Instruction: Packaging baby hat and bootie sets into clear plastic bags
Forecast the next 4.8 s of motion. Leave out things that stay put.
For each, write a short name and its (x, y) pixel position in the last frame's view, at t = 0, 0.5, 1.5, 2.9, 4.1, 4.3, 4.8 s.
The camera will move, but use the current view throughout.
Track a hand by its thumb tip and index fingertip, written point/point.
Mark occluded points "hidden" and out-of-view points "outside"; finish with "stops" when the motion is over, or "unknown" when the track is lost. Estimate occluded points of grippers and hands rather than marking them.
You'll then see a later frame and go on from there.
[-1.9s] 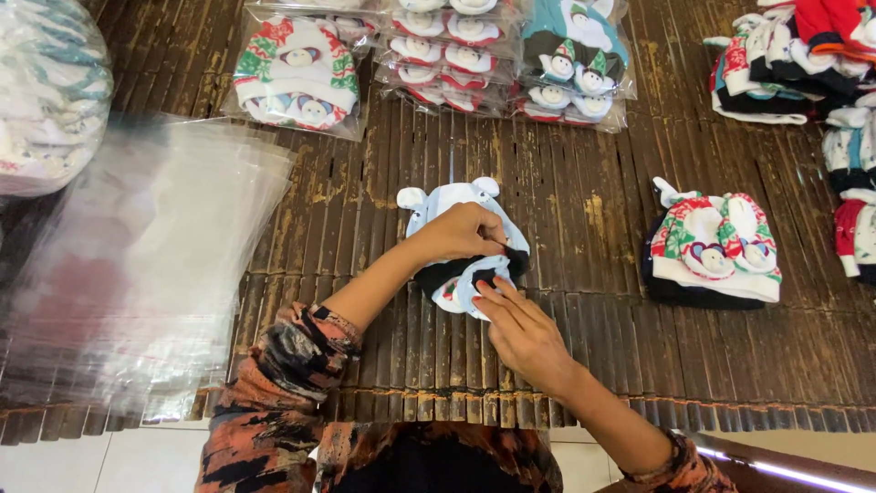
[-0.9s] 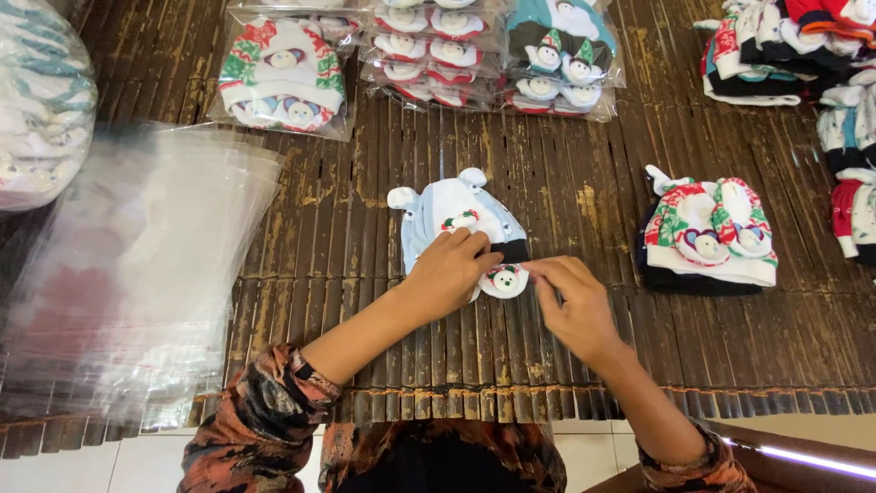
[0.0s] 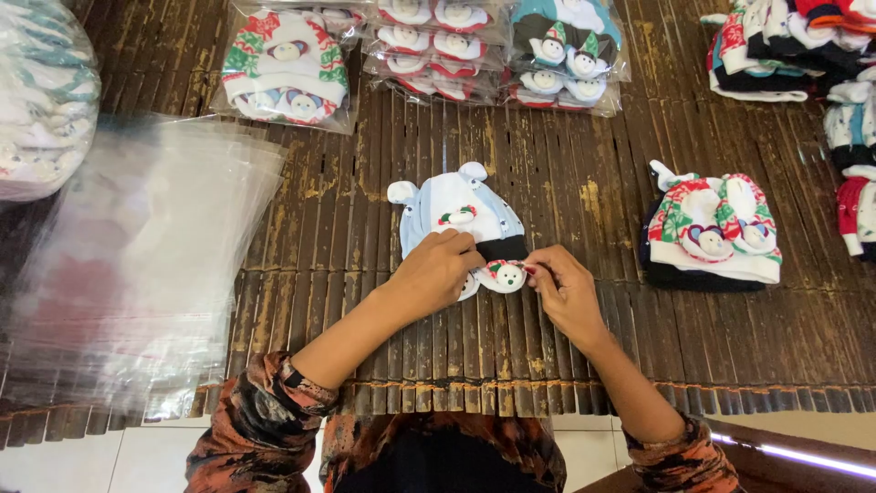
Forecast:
light blue bear-face bootie: (467, 286) (467, 286) (442, 289) stops
clear plastic bag: hidden hidden hidden hidden (372, 202) (390, 186) (388, 191)
left hand: (463, 266)/(476, 267) (429, 287)/(433, 263) (439, 289)/(432, 286) (398, 283)/(409, 267) (423, 221)/(407, 186) (447, 299)/(441, 228) (426, 250)/(420, 250)
right hand: (533, 263)/(525, 265) (493, 280)/(488, 277) (464, 274)/(464, 279) (539, 264)/(531, 256) (453, 226)/(446, 234) (478, 219)/(477, 230) (503, 233)/(511, 235)

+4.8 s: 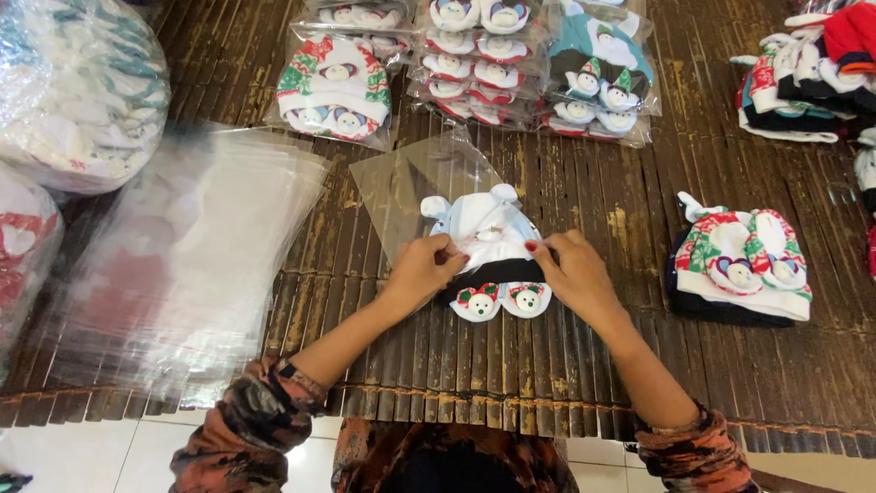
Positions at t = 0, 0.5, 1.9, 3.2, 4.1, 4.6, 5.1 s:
light blue baby hat with ears: (485, 240) (485, 240) (540, 293) (551, 293) (541, 283) (533, 274) (509, 255)
light blue bear-face bootie: (526, 297) (526, 297) (553, 280) (605, 321) (598, 297) (589, 278) (578, 264)
light blue bear-face bootie: (475, 301) (475, 301) (567, 359) (557, 366) (570, 338) (574, 322) (552, 311)
clear plastic bag: (427, 203) (422, 201) (452, 214) (452, 214) (440, 218) (451, 215) (466, 227)
left hand: (460, 261)/(454, 261) (465, 251)/(462, 253) (522, 269)/(528, 253) (557, 271)/(555, 232) (530, 281)/(531, 243) (528, 269)/(541, 236) (548, 274)/(563, 234)
right hand: (537, 249)/(544, 252) (494, 254)/(506, 240) (532, 291)/(548, 255) (519, 308)/(504, 291) (631, 264)/(587, 268) (552, 282)/(566, 275) (551, 276)/(557, 268)

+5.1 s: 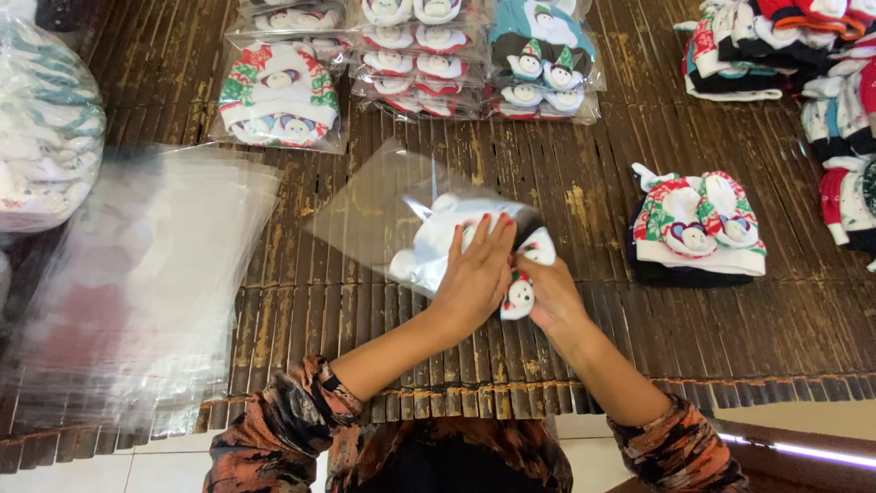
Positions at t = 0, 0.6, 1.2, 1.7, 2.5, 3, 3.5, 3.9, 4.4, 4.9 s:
light blue baby hat with ears: (463, 246) (456, 199) (454, 196) (464, 196) (460, 181) (459, 176) (460, 174) (453, 163) (504, 191) outside
light blue bear-face bootie: (538, 248) (508, 217) (496, 214) (510, 227) (490, 226) (490, 214) (486, 219) (467, 210) (524, 245) (611, 46)
light blue bear-face bootie: (517, 297) (478, 249) (464, 237) (475, 249) (448, 234) (447, 221) (442, 224) (425, 204) (477, 242) (570, 43)
clear plastic bag: (418, 223) (455, 201) (466, 213) (484, 221) (465, 215) (463, 204) (461, 190) (454, 178) (504, 205) (598, 0)
left hand: (503, 260)/(512, 220) (524, 280)/(539, 252) (532, 293)/(547, 275) (445, 232)/(405, 199) (412, 244)/(390, 201) (411, 241)/(387, 190) (407, 245)/(398, 182) (400, 181)/(367, 160) (456, 225)/(451, 202) (554, 13)/(560, 5)
right hand: (511, 263)/(516, 254) (520, 244)/(526, 232) (508, 245)/(515, 214) (505, 237)/(501, 228) (535, 232)/(534, 235) (539, 225)/(533, 229) (531, 228)/(525, 228) (488, 185)/(509, 180) (543, 230)/(562, 196) (635, 31)/outside

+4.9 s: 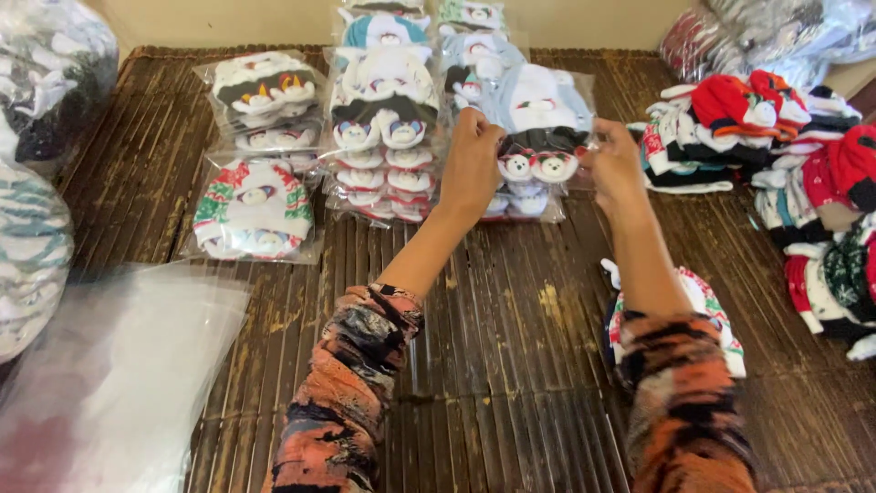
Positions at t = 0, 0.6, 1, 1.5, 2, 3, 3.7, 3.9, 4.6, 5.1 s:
light blue baby hat with ears: (539, 112) (491, 110) (497, 129) stops
light blue bear-face bootie: (554, 166) (520, 150) (522, 162) stops
light blue bear-face bootie: (516, 166) (487, 152) (482, 166) stops
clear plastic bag: (538, 127) (493, 124) (499, 141) stops
white, red and green Christmas baby hat: (691, 318) (691, 318) (691, 318) (668, 298) (466, 324) (423, 305) (422, 301) (416, 299) (446, 312) (439, 309)
red and green Christmas bootie: (650, 326) (650, 326) (650, 326) (675, 301) (426, 323) (402, 315) (473, 308) (471, 303) (426, 361) (422, 353)
red and green Christmas bootie: (701, 294) (701, 294) (678, 292) (644, 288) (487, 323) stops
left hand: (498, 145)/(502, 140) (474, 171)/(480, 147) (449, 288)/(456, 269) (405, 316)/(413, 306) (417, 322)/(412, 289) (387, 308)/(368, 272) (410, 335)/(415, 316) (401, 315)/(413, 306) (430, 348)/(431, 303) (398, 321)/(383, 270)
right hand: (575, 149)/(588, 120) (544, 140)/(561, 117) (638, 302)/(634, 269) (688, 314)/(679, 297) (404, 376)/(397, 346) (473, 325)/(457, 308) (528, 261)/(495, 284) (494, 293)/(498, 278) (425, 372)/(426, 352) (425, 371)/(427, 331)

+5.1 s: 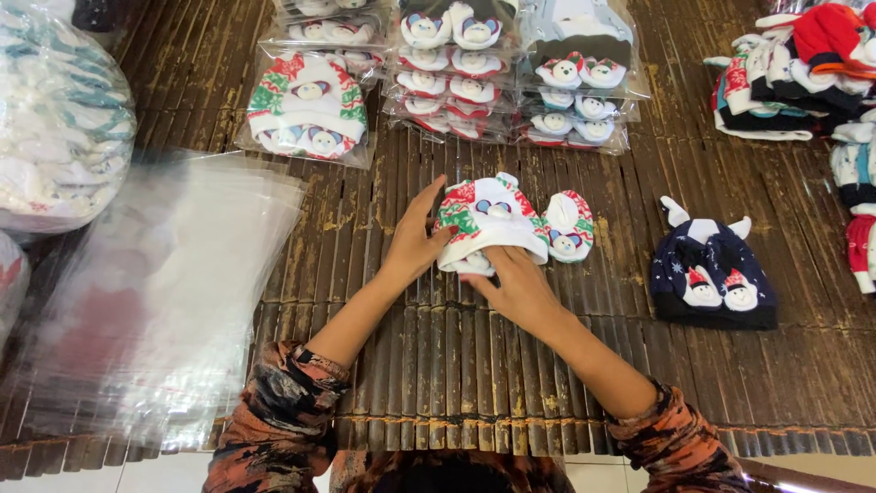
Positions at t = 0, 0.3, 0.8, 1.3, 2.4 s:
red and green Christmas bootie: (568, 226) (568, 226) (568, 226) (568, 226) (522, 254)
left hand: (454, 226)/(444, 173) (465, 234)/(477, 225) (455, 248)/(458, 244) (466, 254)/(467, 246) (509, 234)/(512, 227)
right hand: (475, 279)/(480, 241) (498, 267)/(490, 259) (484, 270)/(483, 260) (504, 280)/(499, 273) (500, 280)/(488, 265)

